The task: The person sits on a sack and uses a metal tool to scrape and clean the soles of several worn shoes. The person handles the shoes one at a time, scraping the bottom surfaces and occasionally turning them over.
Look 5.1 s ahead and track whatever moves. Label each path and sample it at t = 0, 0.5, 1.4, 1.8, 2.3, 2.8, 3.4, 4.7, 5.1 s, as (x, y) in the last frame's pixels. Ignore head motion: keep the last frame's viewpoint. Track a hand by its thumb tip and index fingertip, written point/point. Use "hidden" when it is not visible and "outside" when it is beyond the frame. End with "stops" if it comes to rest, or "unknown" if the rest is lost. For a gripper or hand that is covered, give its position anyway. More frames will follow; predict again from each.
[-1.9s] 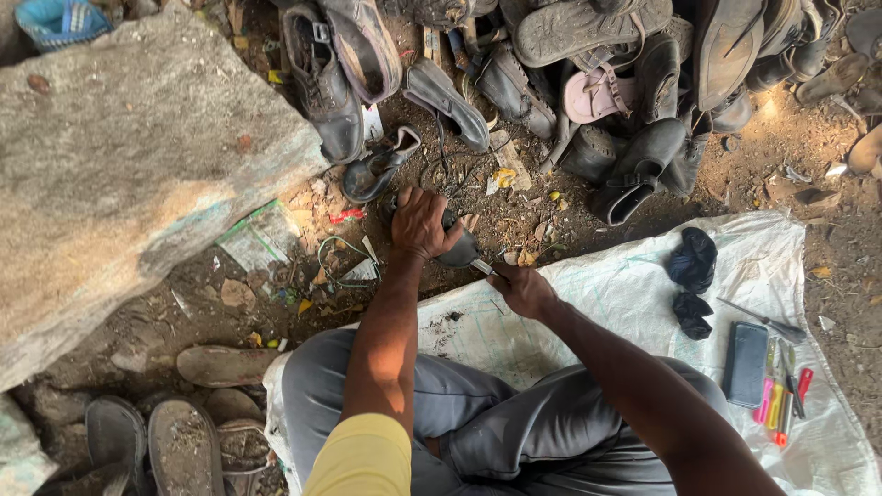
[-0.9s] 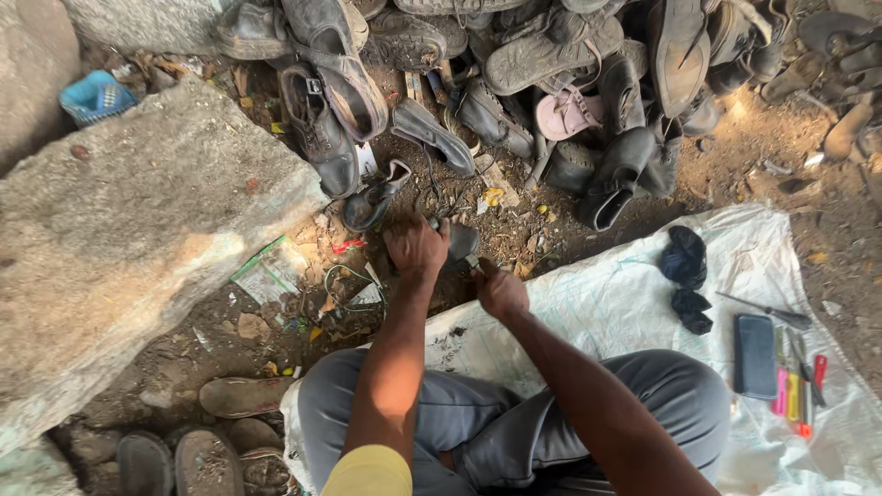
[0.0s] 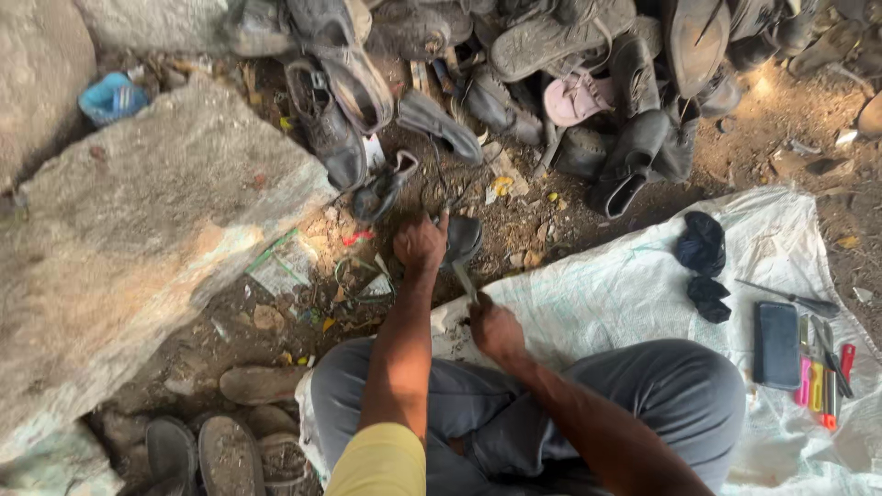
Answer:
metal knife: (466, 284) (448, 285) (459, 259) (455, 259) (453, 263) (452, 265) (452, 295) (464, 292) (464, 284)
black lace-up shoe: (446, 240) (443, 236) (436, 253) (434, 250) (437, 249) (435, 248) (433, 248) (436, 240) (430, 233)
left hand: (447, 213)/(424, 223) (434, 205)/(416, 222) (459, 213)/(424, 177) (449, 221)/(423, 192) (460, 218)/(424, 189) (459, 214)/(421, 193) (456, 212)/(422, 188) (461, 283)/(449, 268) (460, 262)/(451, 255)
right hand: (473, 303)/(476, 301) (450, 304)/(461, 290) (470, 264)/(469, 284) (462, 266)/(459, 255) (458, 269)/(457, 258) (455, 271)/(455, 262) (458, 309)/(460, 299) (463, 305)/(465, 294) (469, 300)/(473, 299)

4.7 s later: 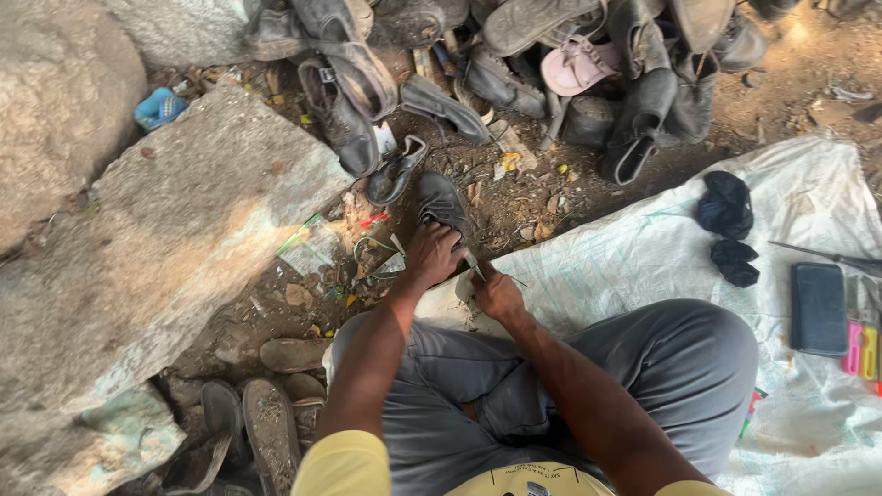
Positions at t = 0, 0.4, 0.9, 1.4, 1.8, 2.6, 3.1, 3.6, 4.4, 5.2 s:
metal knife: (473, 265) (471, 256) (468, 275) (460, 273) (464, 272) (471, 234) (463, 254) (459, 255) (453, 285) (452, 283)
black lace-up shoe: (441, 215) (439, 211) (438, 214) (434, 203) (434, 194) (411, 241) (415, 239) (423, 239) (419, 243) (424, 230)
left hand: (466, 254)/(456, 241) (469, 236)/(461, 231) (469, 232)/(459, 225) (467, 223)/(457, 215) (467, 227)/(462, 213) (458, 217)/(445, 212) (452, 210)/(440, 206) (444, 203)/(437, 203) (431, 204)/(428, 216) (457, 215)/(440, 200)
right hand: (471, 276)/(475, 267) (475, 270)/(482, 271) (470, 293)/(478, 283) (459, 295)/(472, 278) (462, 291)/(474, 275) (474, 245)/(476, 237) (464, 270)/(474, 254) (459, 267)/(467, 256) (453, 309)/(463, 290) (462, 299)/(466, 283)

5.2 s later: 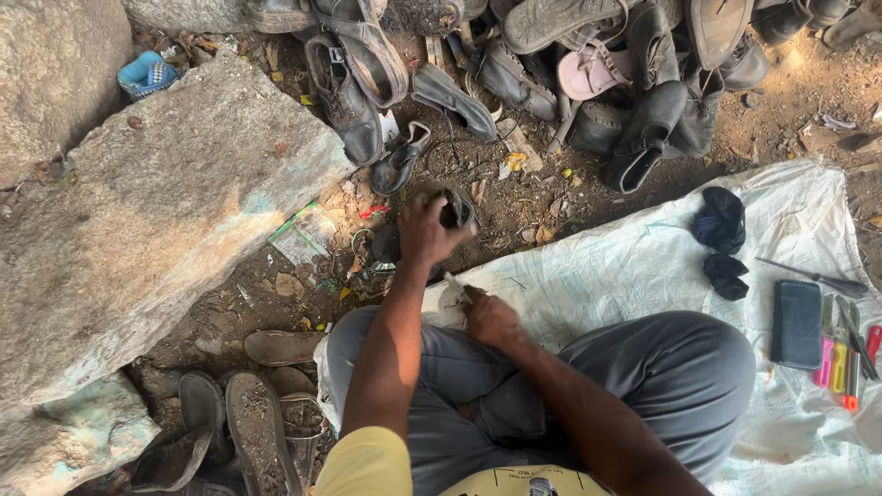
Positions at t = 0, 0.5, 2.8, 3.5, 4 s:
metal knife: (455, 285) (470, 268) (650, 194) (551, 196) (555, 227)
black lace-up shoe: (430, 230) (436, 227) (675, 128) hidden hidden
black shoe sole with grid heel: hidden hidden (455, 217) (256, 361) (232, 430)
left hand: (465, 217)/(448, 199) (463, 228)/(439, 200) (459, 238)/(443, 229) (251, 380)/(256, 383) (334, 315)/(321, 301)
right hand: (465, 302)/(469, 286) (472, 279)/(475, 275) (645, 204)/(645, 195) (559, 229)/(563, 199) (550, 241)/(552, 223)

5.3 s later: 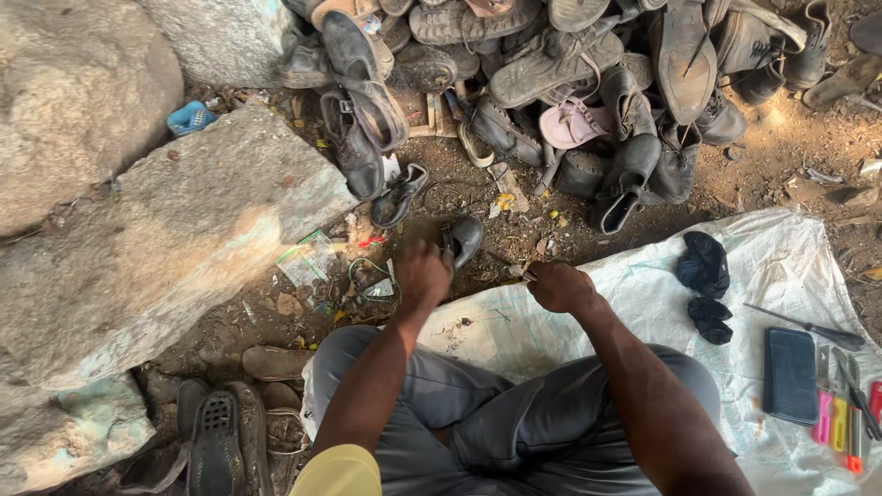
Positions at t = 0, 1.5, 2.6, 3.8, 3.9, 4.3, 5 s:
metal knife: (513, 269) (480, 261) (477, 270) (476, 265) (473, 266) (481, 267) (473, 268)
left hand: (449, 257)/(433, 255) (457, 264)/(457, 254) (462, 258)/(456, 255) (451, 255)/(447, 246) (451, 255)/(446, 248) stops
right hand: (529, 281)/(531, 270) (478, 268)/(485, 251) (480, 285)/(488, 277) (481, 282)/(478, 267) (480, 280)/(478, 266) (485, 274)/(484, 263) (477, 274)/(477, 266)

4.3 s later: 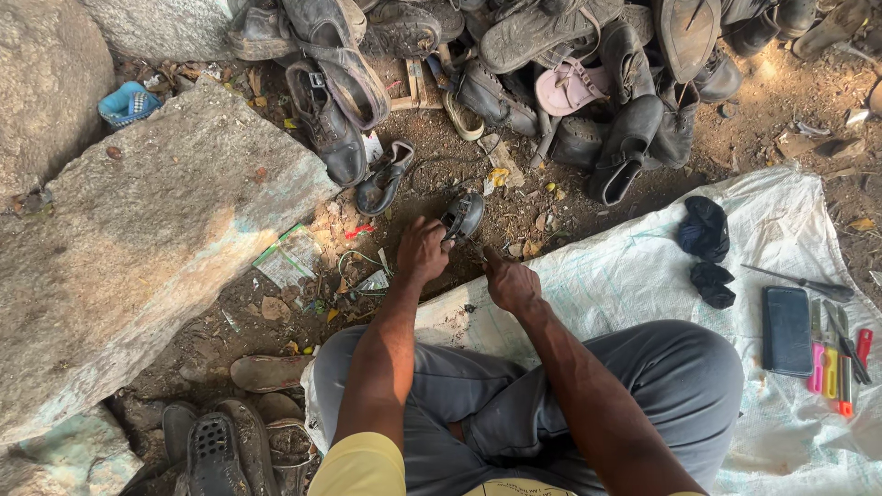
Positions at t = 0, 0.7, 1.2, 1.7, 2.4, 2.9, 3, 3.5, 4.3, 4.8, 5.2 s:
metal knife: (481, 255) (471, 256) (465, 268) (459, 270) (459, 263) (459, 257) (456, 257) (454, 271) (451, 285) (449, 283) (456, 288)
grey strap shoe: (452, 225) (455, 230) (451, 220) (453, 228) (425, 216) (432, 210) (432, 211) (433, 214) stops
left hand: (449, 245)/(441, 239) (450, 246)/(442, 243) (450, 236)/(441, 234) (449, 238)/(441, 236) (445, 228)/(435, 235) (458, 238)/(442, 229) (458, 238)/(442, 230) (457, 231)/(439, 231) (451, 218)/(437, 221) (447, 218)/(440, 212) (457, 224)/(440, 220)
right hand: (487, 263)/(483, 250) (477, 262)/(475, 253) (474, 278)/(475, 269) (462, 284)/(467, 273) (465, 282)/(468, 270) (463, 267)/(462, 256) (458, 263)/(457, 251) (457, 283)/(459, 274) (453, 302)/(460, 291) (449, 299)/(452, 289) (456, 301)/(461, 287)

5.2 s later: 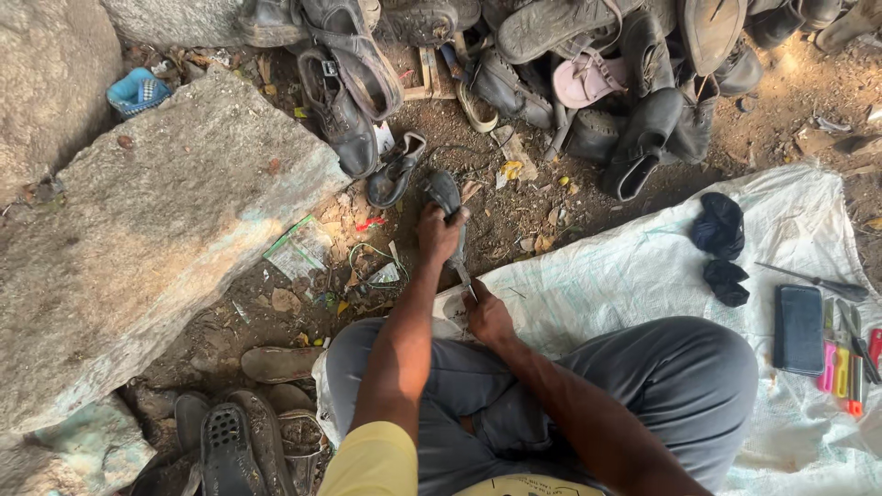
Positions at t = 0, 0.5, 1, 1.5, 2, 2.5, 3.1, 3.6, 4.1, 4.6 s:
metal knife: (466, 280) (469, 273) (470, 272) (467, 274) (471, 282) (494, 274) (494, 260) (480, 253) (474, 254) (469, 265)
grey strap shoe: (445, 211) (441, 213) (444, 214) (444, 212) (440, 215) (445, 237) (422, 250) stops
left hand: (467, 216)/(450, 212) (471, 251)/(465, 248) (475, 240)/(465, 235) (475, 238)/(466, 233) (471, 253)/(463, 240) (472, 258)/(469, 253) (464, 239)/(451, 232) (460, 229)/(448, 226) stops
right hand: (466, 294)/(471, 279) (473, 283)/(472, 269) (471, 287)/(477, 279) (465, 290)/(468, 285) (471, 294)/(478, 283) (505, 282)/(507, 281) (511, 271)/(513, 262) (481, 271)/(487, 265) (474, 269)/(478, 261) (467, 279)/(474, 266)

